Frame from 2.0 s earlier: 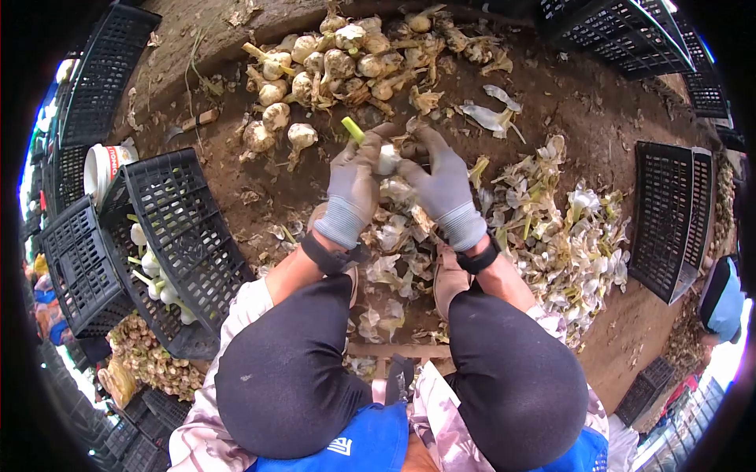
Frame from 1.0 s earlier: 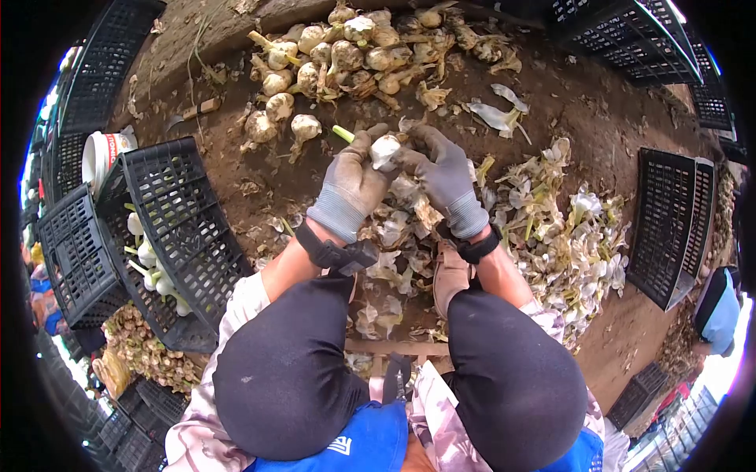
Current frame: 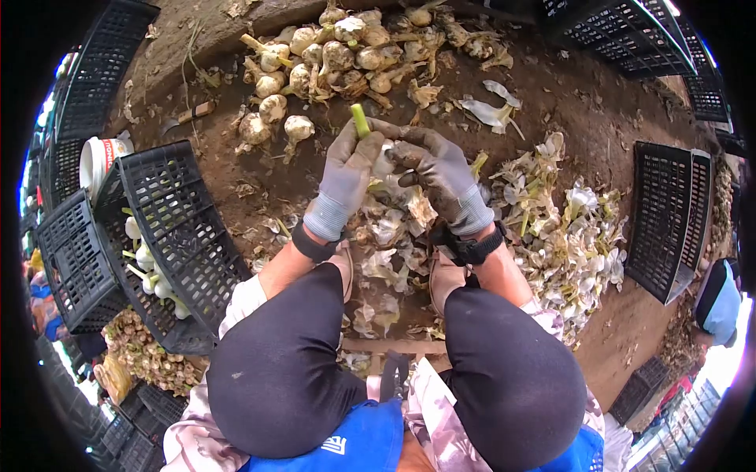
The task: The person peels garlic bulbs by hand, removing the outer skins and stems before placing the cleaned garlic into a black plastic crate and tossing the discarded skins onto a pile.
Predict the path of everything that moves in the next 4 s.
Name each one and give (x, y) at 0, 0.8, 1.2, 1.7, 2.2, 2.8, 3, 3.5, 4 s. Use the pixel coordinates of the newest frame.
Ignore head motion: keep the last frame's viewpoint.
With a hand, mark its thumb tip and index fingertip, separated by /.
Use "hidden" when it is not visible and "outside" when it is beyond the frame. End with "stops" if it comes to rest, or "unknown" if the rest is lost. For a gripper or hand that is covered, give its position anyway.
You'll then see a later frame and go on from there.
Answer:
white garlic bulb with green stem: (380, 158) (355, 153) (349, 142) (401, 142) hidden hidden hidden hidden hidden
small garlic bulb with thin stem: hidden hidden hidden hidden hidden (372, 122) (373, 134) (372, 140) (374, 140)
left hand: (372, 131)/(389, 131) (345, 133)/(363, 134) (331, 130)/(352, 119) (366, 131)/(389, 127) (341, 102)/(356, 107) (372, 121)/(370, 101) (373, 130)/(374, 111) (369, 137)/(370, 115) (358, 133)/(373, 120)
right hand: (401, 147)/(397, 137) (394, 200)/(388, 178) (372, 240)/(357, 236) (394, 153)/(389, 116) (392, 31)/(381, 17) (399, 104)/(391, 103) (397, 119)/(391, 121) (399, 134)/(391, 127) (405, 141)/(395, 126)

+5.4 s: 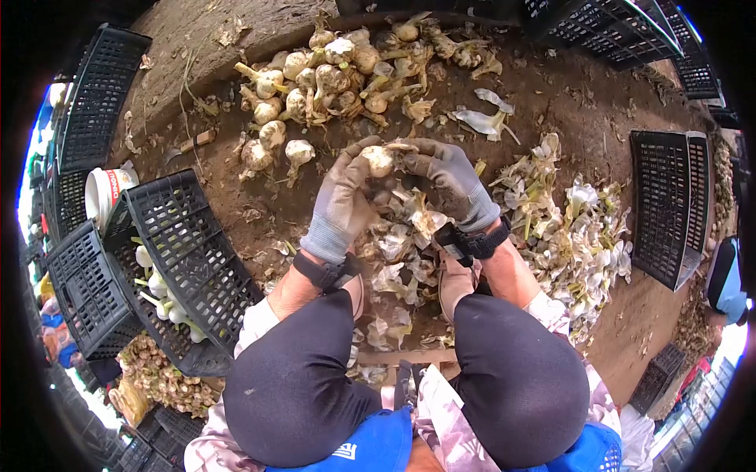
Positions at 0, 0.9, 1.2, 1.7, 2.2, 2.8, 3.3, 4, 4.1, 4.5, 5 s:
small garlic bulb with thin stem: (377, 160) (368, 164) (386, 160) (389, 164) (378, 155) (376, 157) (379, 164) (391, 186) (387, 182) stops
left hand: (361, 156)/(375, 143) (345, 148)/(370, 145) (386, 161)/(382, 141) (370, 159)/(382, 145) (367, 157)/(370, 137) (369, 164)/(378, 142) (363, 154)/(382, 141) (380, 173)/(389, 169) (375, 171)/(385, 167) stops
right hand: (405, 155)/(396, 146) (433, 158)/(429, 136) (411, 158)/(418, 119) (417, 159)/(409, 126) (419, 180)/(420, 152) (424, 195)/(414, 183) (427, 165)/(421, 134) (420, 159)/(405, 138) (422, 163)/(408, 138) (407, 169)/(401, 144) (405, 170)/(399, 142)

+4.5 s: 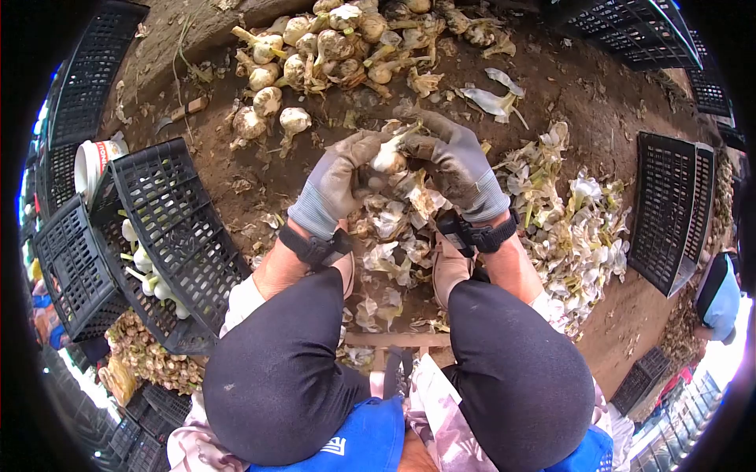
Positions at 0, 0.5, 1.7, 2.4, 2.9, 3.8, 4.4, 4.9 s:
small garlic bulb with thin stem: (389, 158) (385, 158) (384, 160) (382, 158) (392, 156) (406, 148) (383, 134) (395, 136)
left hand: (374, 142)/(388, 140) (370, 139)/(382, 139) (377, 155)/(390, 144) (364, 135)/(387, 131) (377, 135)/(394, 126) (405, 146)/(403, 121) (368, 131)/(378, 108) (392, 142)/(388, 120)
right hand: (411, 142)/(405, 116) (409, 143)/(403, 114) (418, 141)/(404, 111) (436, 150)/(434, 133) (441, 155)/(443, 132) (419, 106)/(417, 103) (413, 141)/(427, 105) (416, 146)/(431, 109)

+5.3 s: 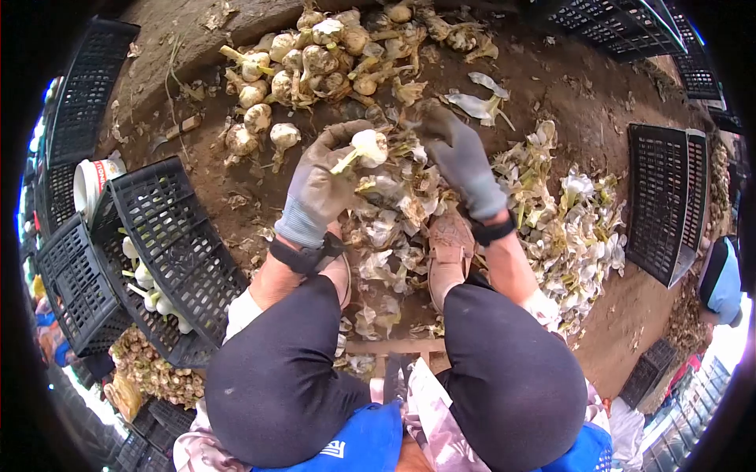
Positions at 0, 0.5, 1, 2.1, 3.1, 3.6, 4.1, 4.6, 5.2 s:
small garlic bulb with thin stem: (370, 147) (376, 152) (365, 141) (374, 149) (374, 145) (376, 153) (380, 161) (376, 160) (376, 146)
left hand: (348, 144)/(362, 125) (355, 147)/(374, 132) (346, 149)/(365, 117) (356, 147)/(366, 129) (360, 144)/(363, 124) (358, 151)/(374, 128) (368, 163)/(385, 139) (359, 158)/(371, 139) (358, 138)/(358, 125)
right hand: (430, 139)/(431, 108) (417, 150)/(412, 120) (416, 173)/(407, 148) (406, 154)/(400, 133) (402, 152)/(405, 126) (410, 155)/(397, 128) (400, 160)/(407, 126) (398, 170)/(391, 162) (395, 161)/(401, 128)

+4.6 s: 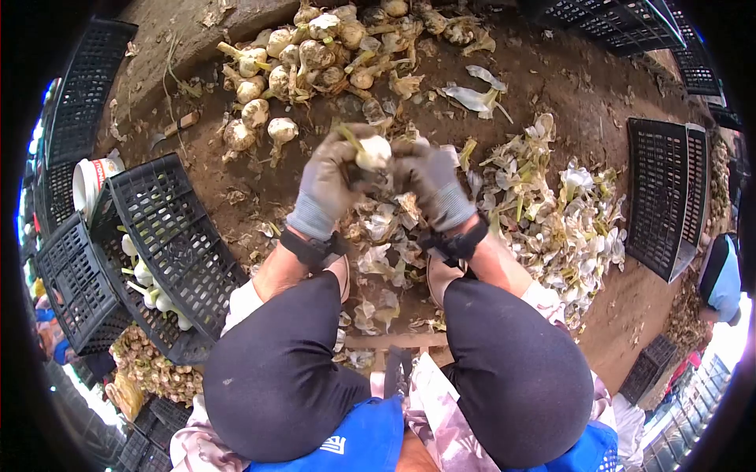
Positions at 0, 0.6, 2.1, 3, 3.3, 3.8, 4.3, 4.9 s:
garlic bulb with long dry stem: (361, 78) (361, 78) (361, 78) (370, 144) (366, 146) (363, 140) (372, 149) (357, 138)
left hand: (356, 150)/(368, 131) (354, 131)/(355, 117) (342, 136)/(350, 128) (357, 136)/(366, 129) (360, 141)/(359, 134) (358, 138)/(350, 123) (352, 133)/(364, 137) (330, 122)/(349, 118)
right hand: (395, 162)/(388, 155) (392, 153)/(398, 121) (383, 63)/(381, 50) (394, 138)/(384, 130) (380, 137)/(378, 136) (396, 142)/(387, 133) (388, 140)/(389, 143) (401, 147)/(398, 118)

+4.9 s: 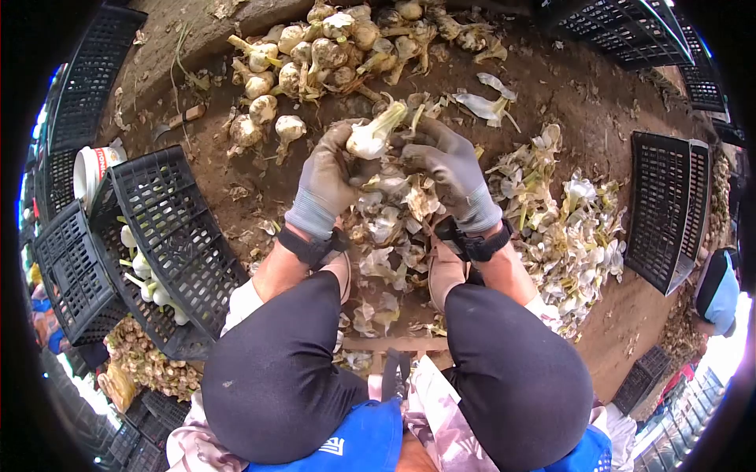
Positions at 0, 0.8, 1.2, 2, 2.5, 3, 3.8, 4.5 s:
garlic bulb with long dry stem: (367, 140) (380, 144) (391, 148) (395, 153) (250, 193) (222, 217) stops
garlic bulb with long stem: hidden hidden hidden hidden hidden (363, 97) (388, 139) (383, 169)
left hand: (341, 122)/(360, 120) (392, 148)/(377, 128) (376, 138)/(387, 134) (382, 147)/(389, 134) (245, 188)/(237, 172) (330, 103)/(347, 97) (383, 133)/(393, 123) (385, 142)/(398, 135)
right hand: (411, 151)/(409, 122) (405, 143)/(405, 129) (423, 147)/(404, 136) (414, 147)/(410, 134) (411, 90)/(400, 75) (398, 82)/(398, 66) (422, 136)/(411, 125) (428, 134)/(406, 119)

